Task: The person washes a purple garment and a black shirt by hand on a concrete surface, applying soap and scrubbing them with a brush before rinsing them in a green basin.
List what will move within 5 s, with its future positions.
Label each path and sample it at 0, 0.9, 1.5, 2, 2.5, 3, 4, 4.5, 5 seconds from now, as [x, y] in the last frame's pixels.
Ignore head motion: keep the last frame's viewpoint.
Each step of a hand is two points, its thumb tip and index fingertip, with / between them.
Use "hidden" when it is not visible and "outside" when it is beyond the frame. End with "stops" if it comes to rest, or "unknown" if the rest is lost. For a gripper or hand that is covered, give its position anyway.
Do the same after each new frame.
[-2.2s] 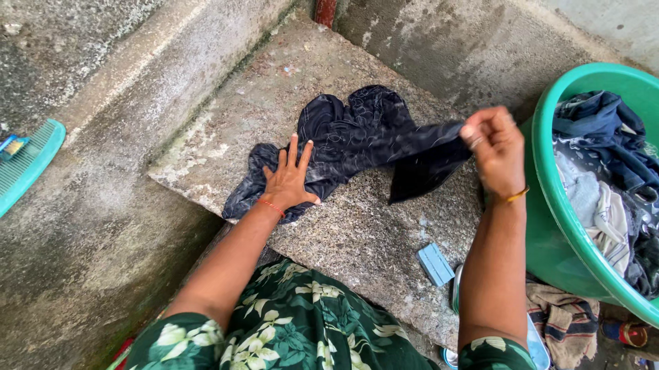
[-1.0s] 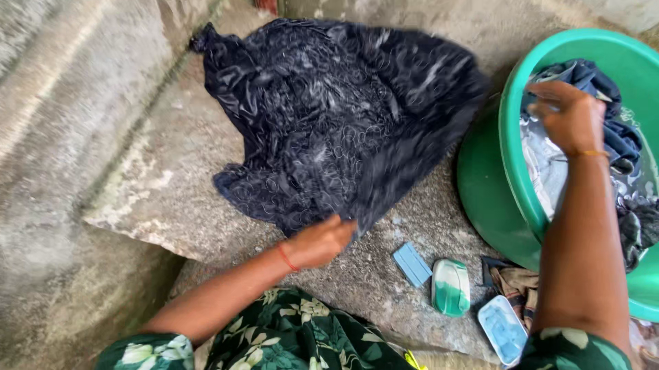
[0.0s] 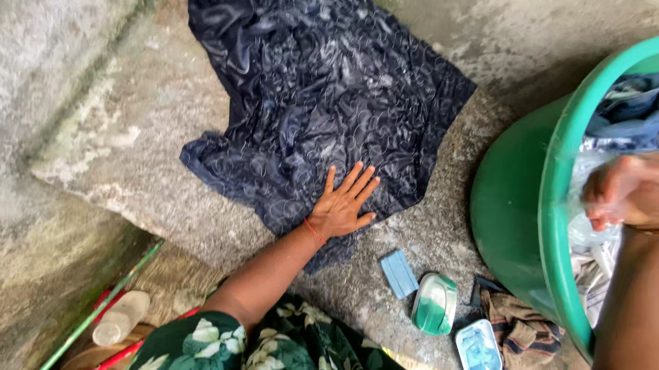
blue soap bar: [399, 273] [399, 273] [391, 266] [355, 146] [355, 130] [397, 117] [421, 179] [439, 222] [439, 222]
left hand: [372, 215]/[375, 178] [371, 208]/[372, 174] [322, 212]/[306, 164] [300, 221]/[286, 168] [299, 207]/[291, 169] [294, 203]/[298, 167] [334, 158]/[339, 153] [319, 164]/[326, 159] [327, 166]/[329, 158]
right hand: [637, 157]/[612, 199] [551, 169]/[538, 171] [376, 273]/[401, 246] [336, 164]/[360, 146] [339, 145]/[359, 132] [377, 122]/[391, 109] [417, 180]/[427, 170] [371, 174]/[390, 154] [387, 206]/[389, 205]

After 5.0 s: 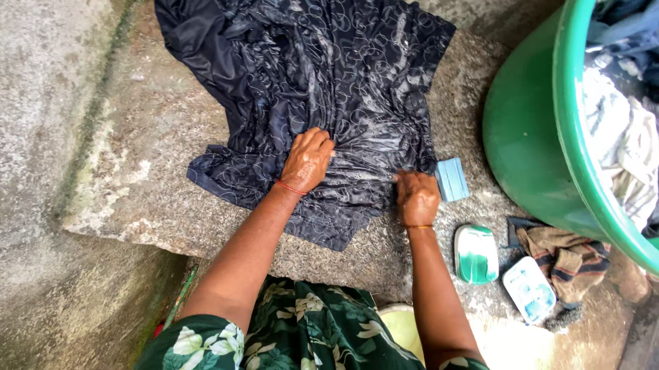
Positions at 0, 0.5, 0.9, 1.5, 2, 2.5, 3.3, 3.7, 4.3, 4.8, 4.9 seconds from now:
black patterned shirt: [314, 108] [318, 101] [313, 88] [312, 77] [306, 88] [313, 110] [315, 124] [315, 110] [322, 73] [313, 104] [310, 109]
left hand: [331, 155]/[331, 146] [380, 223]/[376, 185] [351, 145]/[347, 149] [325, 182]/[321, 178] [320, 216]/[319, 208] [321, 259]/[320, 230] [319, 270]/[335, 242] [325, 244]/[333, 241] [258, 170]/[249, 142] [258, 230]/[281, 223] [269, 242]/[292, 234]
right hand: [399, 177]/[401, 175] [402, 176]/[403, 175] [414, 172]/[423, 128] [418, 141]/[415, 133] [388, 146]/[375, 137] [391, 199]/[377, 184] [355, 185]/[355, 164] [358, 192]/[365, 167] [509, 112]/[487, 85] [396, 220]/[392, 202] [368, 207]/[368, 178]

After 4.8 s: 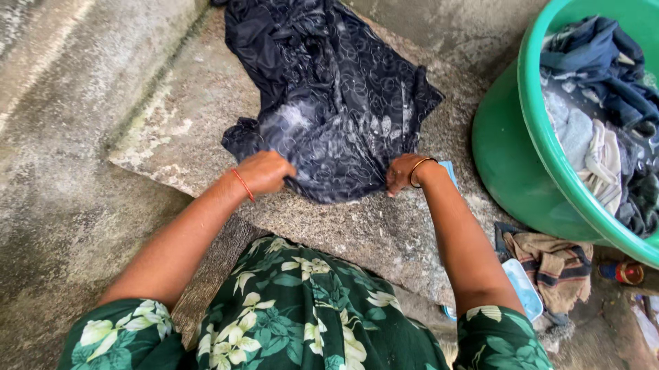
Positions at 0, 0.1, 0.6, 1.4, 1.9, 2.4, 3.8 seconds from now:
left hand: [274, 180]/[293, 180] [281, 192]/[301, 190] [285, 214]/[298, 208] [289, 192]/[299, 186] [313, 190]/[306, 175] [323, 186]/[318, 176] [328, 161]/[324, 161]
right hand: [390, 196]/[387, 185] [367, 176]/[368, 159] [331, 147]/[336, 127] [343, 146]/[349, 145] [314, 187]/[323, 178] [352, 171]/[355, 173] [329, 174]/[333, 173]

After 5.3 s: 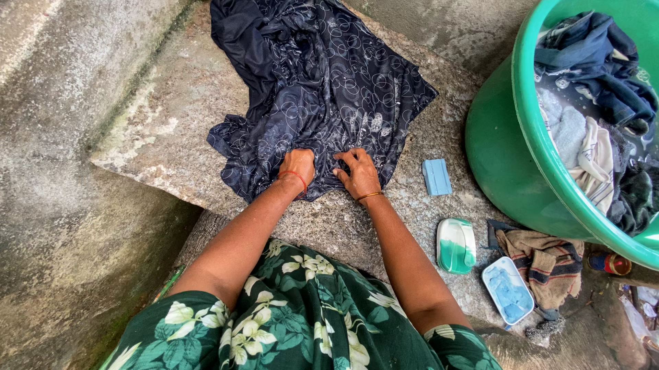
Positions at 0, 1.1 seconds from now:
left hand: [304, 162]/[306, 159] [313, 173]/[317, 173]
right hand: [334, 173]/[336, 156] [341, 173]/[346, 168]

